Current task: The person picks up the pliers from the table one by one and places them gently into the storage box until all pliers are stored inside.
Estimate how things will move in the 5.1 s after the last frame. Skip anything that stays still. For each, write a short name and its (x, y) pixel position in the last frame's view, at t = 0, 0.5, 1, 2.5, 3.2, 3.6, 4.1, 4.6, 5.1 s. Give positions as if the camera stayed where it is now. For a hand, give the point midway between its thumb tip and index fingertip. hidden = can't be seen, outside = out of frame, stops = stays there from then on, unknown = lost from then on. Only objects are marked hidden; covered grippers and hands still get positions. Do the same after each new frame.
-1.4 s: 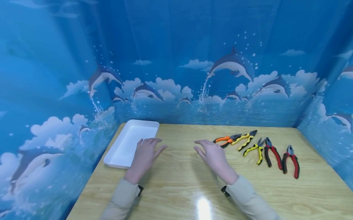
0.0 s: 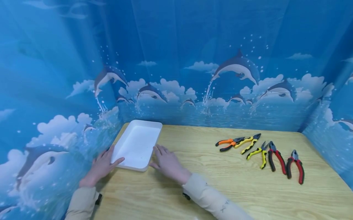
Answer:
white plastic tray: (137, 144) (138, 144) (140, 145) (144, 146) (148, 146) (150, 147) (152, 147) stops
left hand: (117, 152) (120, 154) (121, 155) (126, 158) (130, 158) (132, 158) (134, 157) (135, 157) (138, 157)

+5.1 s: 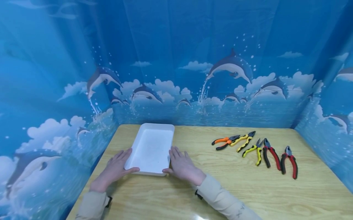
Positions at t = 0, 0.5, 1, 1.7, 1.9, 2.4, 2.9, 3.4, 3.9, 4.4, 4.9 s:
white plastic tray: (151, 149) (153, 149) (157, 149) (160, 149) (162, 149) (164, 149) (167, 149) (170, 150) (173, 149) (176, 149) (179, 149)

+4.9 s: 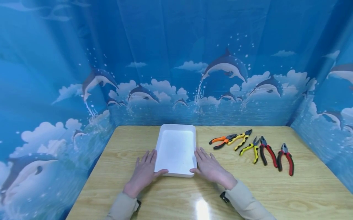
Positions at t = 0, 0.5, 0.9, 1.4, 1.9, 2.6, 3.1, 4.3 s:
white plastic tray: (176, 149) (179, 149) (183, 149) (187, 149) (190, 149) (192, 149) (192, 149) (197, 151)

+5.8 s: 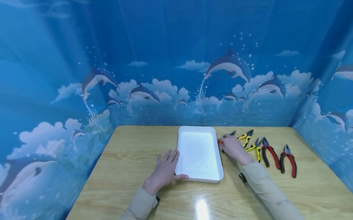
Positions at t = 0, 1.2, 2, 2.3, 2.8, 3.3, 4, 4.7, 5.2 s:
orange-handled needle-nose pliers: (226, 140) (227, 149) (227, 150) (228, 150) (229, 142) (222, 142) (201, 154) (196, 160) (196, 161)
right hand: (219, 143) (222, 160) (228, 155) (229, 154) (228, 146) (222, 147) (202, 159) (197, 166) (199, 166)

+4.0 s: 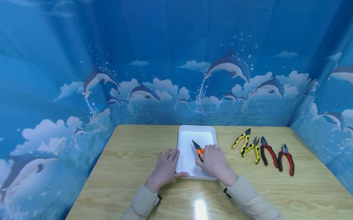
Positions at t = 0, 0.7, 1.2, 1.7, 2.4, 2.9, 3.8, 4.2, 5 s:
orange-handled needle-nose pliers: (201, 152) (196, 159) (196, 160) (194, 160) (185, 159) stops
right hand: (202, 158) (197, 164) (199, 165) (199, 167) (189, 168) (188, 169) (201, 157) (212, 149) (236, 136)

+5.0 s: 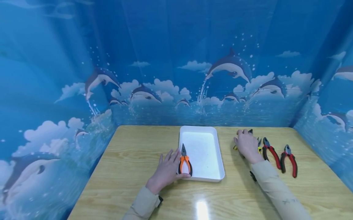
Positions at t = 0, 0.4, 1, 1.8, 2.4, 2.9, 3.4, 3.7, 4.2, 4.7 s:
yellow and black combination pliers: (245, 138) (245, 138) (245, 138) (240, 139) (236, 142) (235, 144) (234, 146) (233, 148) (233, 150) (233, 154)
right hand: (237, 137) (241, 139) (241, 138) (236, 141) (233, 146) (231, 150) (231, 151) (230, 154) (230, 157) (231, 161)

